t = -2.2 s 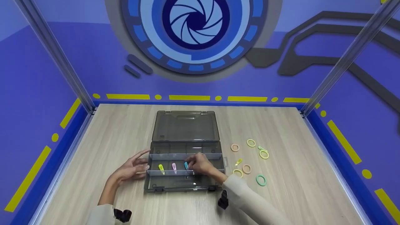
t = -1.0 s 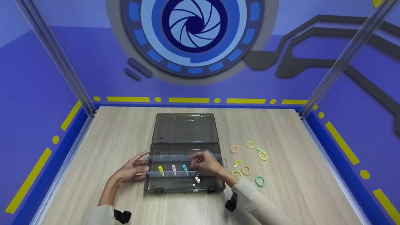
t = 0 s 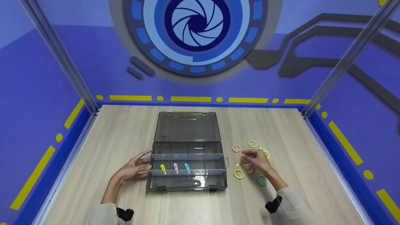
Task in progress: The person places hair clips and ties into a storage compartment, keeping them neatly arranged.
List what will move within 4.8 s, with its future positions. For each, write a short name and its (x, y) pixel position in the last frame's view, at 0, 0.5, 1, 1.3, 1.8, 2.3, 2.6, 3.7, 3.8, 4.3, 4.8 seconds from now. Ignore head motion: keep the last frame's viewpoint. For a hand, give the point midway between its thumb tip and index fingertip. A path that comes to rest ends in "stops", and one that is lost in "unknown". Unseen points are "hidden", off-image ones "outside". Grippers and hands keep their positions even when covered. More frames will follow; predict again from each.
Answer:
yellow hair clip: (240, 162) (240, 162) (238, 164) (238, 164) (240, 159) (240, 156) (240, 152) (218, 152) (216, 153) (210, 155) (205, 158)
right hand: (244, 157) (248, 165) (243, 162) (242, 162) (242, 162) (243, 158) (242, 155) (220, 155) (218, 156) (213, 157) (208, 160)

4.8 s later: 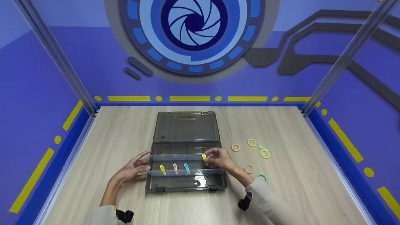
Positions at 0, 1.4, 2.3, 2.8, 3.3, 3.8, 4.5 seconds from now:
yellow hair clip: (204, 157) (195, 166) stops
right hand: (207, 160) (201, 167) (214, 157) (239, 148) (261, 146) (269, 147) (270, 152)

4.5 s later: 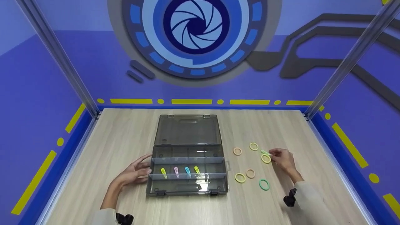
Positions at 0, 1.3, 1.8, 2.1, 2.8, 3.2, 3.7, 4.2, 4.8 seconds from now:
light green hair clip: (265, 153) (270, 154) (275, 154) (271, 154) (258, 153) (248, 153) (239, 155) (227, 156) (215, 161)
right hand: (272, 157) (273, 156) (277, 158) (274, 158) (260, 155) (251, 156) (242, 157) (231, 158) (218, 163)

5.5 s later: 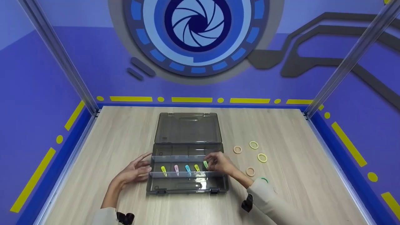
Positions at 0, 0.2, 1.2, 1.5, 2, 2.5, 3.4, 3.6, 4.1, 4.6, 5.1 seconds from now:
yellow hair tie: (240, 176) (240, 176) (240, 176) (240, 176) (240, 176) (240, 176) (241, 175) (241, 172) (242, 169) (237, 159) (233, 153)
right hand: (210, 167) (211, 168) (211, 166) (219, 161) (240, 160) (243, 171) (244, 173) (244, 172) (246, 168) (242, 159) (237, 153)

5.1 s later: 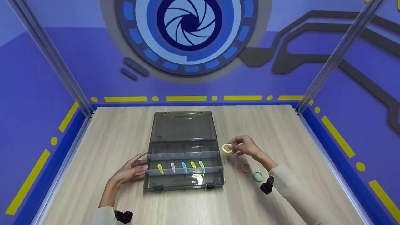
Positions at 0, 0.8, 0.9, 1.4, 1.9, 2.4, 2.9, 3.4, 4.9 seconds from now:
yellow hair tie: (227, 148) (211, 144) (208, 144) (196, 143) (183, 144) (173, 146) (165, 150) (162, 152) (158, 154)
right hand: (231, 148) (216, 145) (213, 145) (201, 144) (189, 145) (178, 147) (171, 150) (168, 152) (186, 138)

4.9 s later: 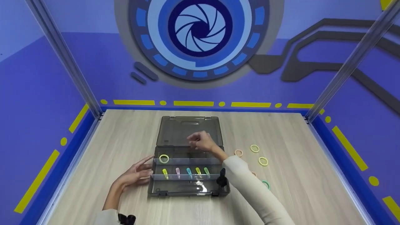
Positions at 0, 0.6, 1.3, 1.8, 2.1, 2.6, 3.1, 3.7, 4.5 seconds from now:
right hand: (192, 143) (227, 139) (243, 152) (245, 155) (244, 154) (244, 156) (246, 157) (252, 157) (248, 150)

